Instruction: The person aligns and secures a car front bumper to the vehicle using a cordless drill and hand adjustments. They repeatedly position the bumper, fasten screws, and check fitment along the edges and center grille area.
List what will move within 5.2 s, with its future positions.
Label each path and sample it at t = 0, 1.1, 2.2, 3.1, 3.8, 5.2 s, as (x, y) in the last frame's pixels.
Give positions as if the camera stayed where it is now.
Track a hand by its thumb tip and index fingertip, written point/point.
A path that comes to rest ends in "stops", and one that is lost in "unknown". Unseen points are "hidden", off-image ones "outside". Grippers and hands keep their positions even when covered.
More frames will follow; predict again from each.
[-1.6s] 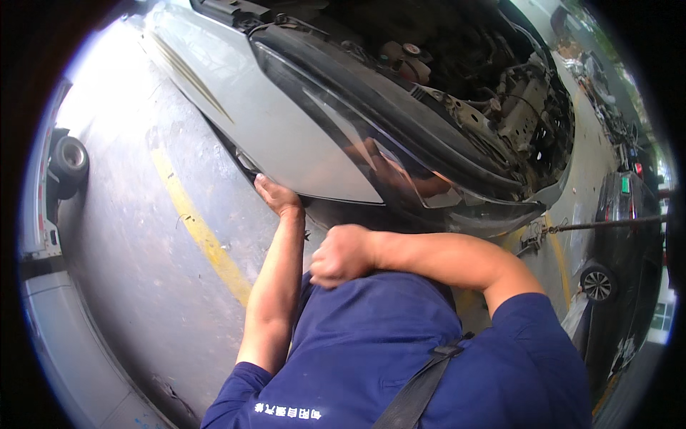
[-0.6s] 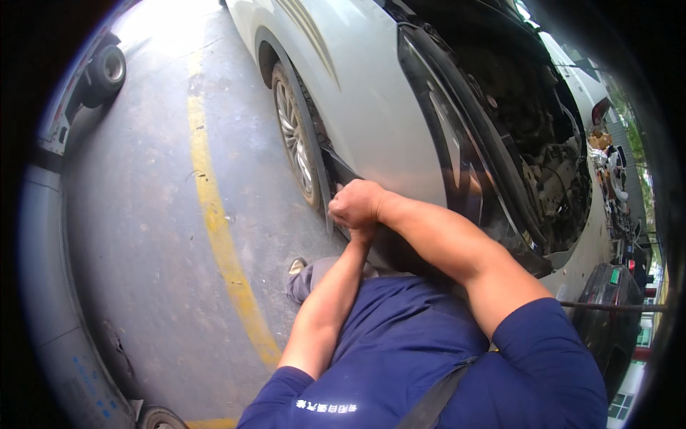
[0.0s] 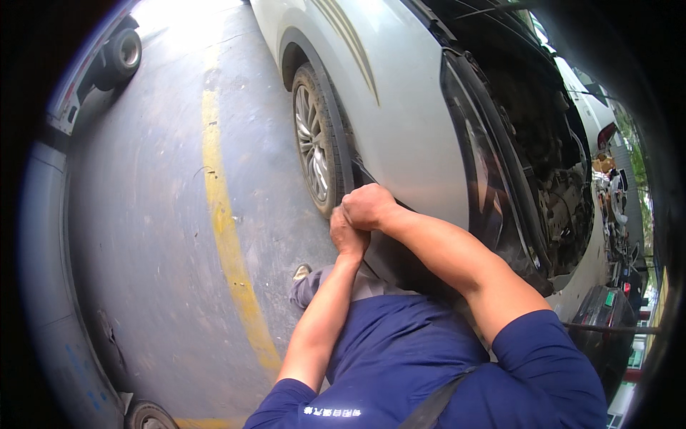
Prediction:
car front bumper with grille: (394, 261) (446, 274) (467, 283) (483, 300) (449, 281) (511, 271)
black wheel arch trim: (336, 129) (316, 153) (316, 153) (316, 153) (310, 143) hidden
left hand: (364, 217)/(352, 208) (415, 227)/(388, 238) (419, 227)/(397, 240) (419, 219)/(401, 233) (361, 169)/(335, 165) (464, 281)/(436, 283)
right hand: (351, 214)/(355, 214) (415, 301)/(423, 311) (437, 242)/(423, 258) (450, 284)/(460, 286) (439, 316)/(444, 316) (503, 353)/(502, 355)

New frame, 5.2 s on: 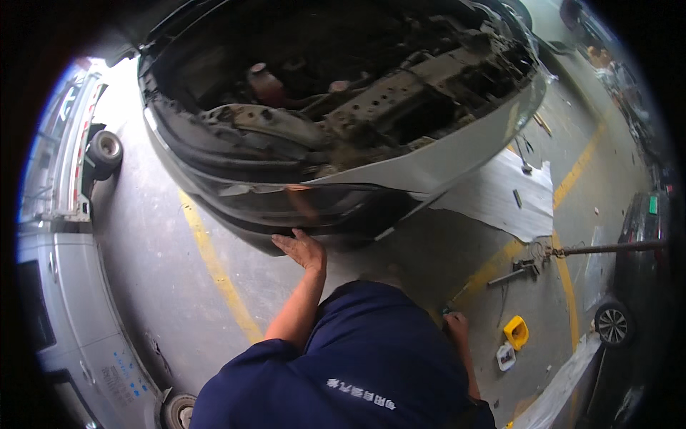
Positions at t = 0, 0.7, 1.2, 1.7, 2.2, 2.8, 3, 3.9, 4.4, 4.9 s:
car front bumper with grille: (397, 198) (445, 171) (365, 152) (365, 152) (537, 98) (529, 90) (532, 90) (527, 81) (530, 83) (524, 97)
clear plastic film: hidden hidden hidden (514, 64) (514, 64) (514, 56) (517, 62) (508, 26) (520, 28) (520, 28)
left hand: (293, 225)/(271, 233) (371, 204)/(367, 219) (443, 209)/(434, 211) (512, 111)/(507, 109) (538, 76)/(532, 67) (526, 81)/(519, 55) (527, 82)/(523, 58) (521, 74)/(516, 73) (519, 75)/(519, 80) (525, 87)/(522, 92)
right hand: (446, 314)/(446, 317) (477, 258)/(479, 258) (519, 271)/(519, 274) (550, 192)/(549, 196) (558, 127)/(557, 133) (538, 74)/(535, 77) (548, 91)/(544, 95) (519, 29)/(514, 26) (536, 59)/(532, 63) (519, 63)/(515, 65)

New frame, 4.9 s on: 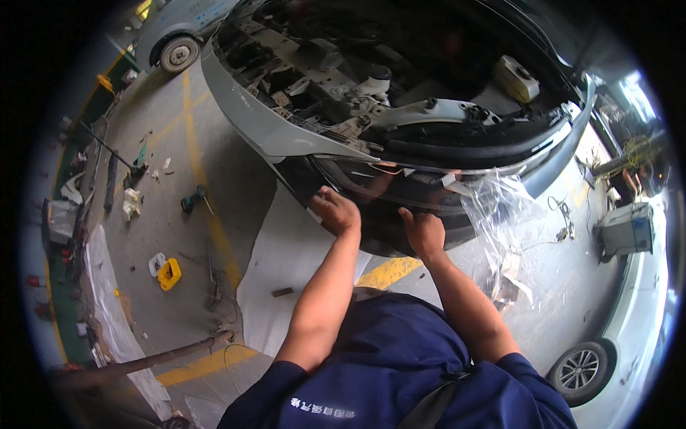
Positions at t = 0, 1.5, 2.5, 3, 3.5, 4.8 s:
car front bumper with grille: (300, 172) (281, 154) (272, 143) (274, 153) (318, 159) (278, 112)
left hand: (326, 185)/(330, 196) (307, 153)/(273, 152) (301, 128)/(288, 109) (300, 125)/(285, 107) (301, 127)/(287, 115) (307, 154)/(307, 128)
right hand: (402, 210)/(414, 226) (377, 211)/(386, 218) (388, 125)/(390, 124) (401, 127)/(403, 125) (377, 184)/(372, 163) (434, 211)/(438, 201)

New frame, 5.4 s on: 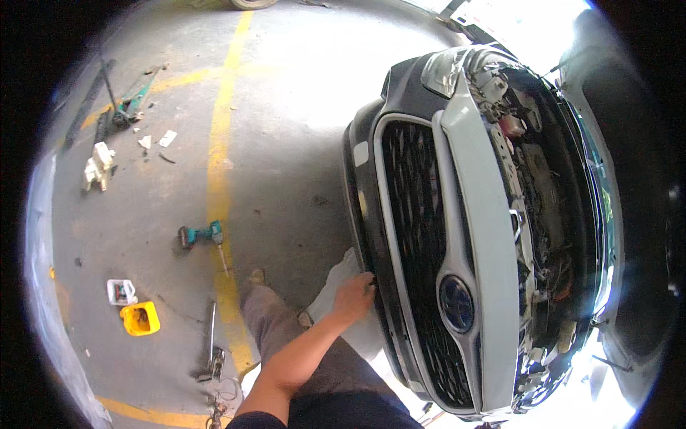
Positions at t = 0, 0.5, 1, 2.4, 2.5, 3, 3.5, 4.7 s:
car front bumper with grille: (429, 247) (429, 216) (431, 210) (434, 339) (433, 337) (424, 337) (427, 330) (387, 306)
left hand: (372, 291)/(372, 280) (338, 306)/(336, 300) (322, 289)/(321, 283) (485, 387)/(507, 372) (484, 388)/(506, 372) (484, 399)/(501, 376) (488, 402)/(497, 385) (488, 409)/(497, 395)
right hand: (496, 422)/(484, 418) (540, 214)/(544, 194) (441, 90)/(443, 86) (478, 413)/(477, 396) (475, 412)/(473, 396) (467, 407)/(466, 402) (511, 390)/(511, 387) (502, 398)/(500, 397)

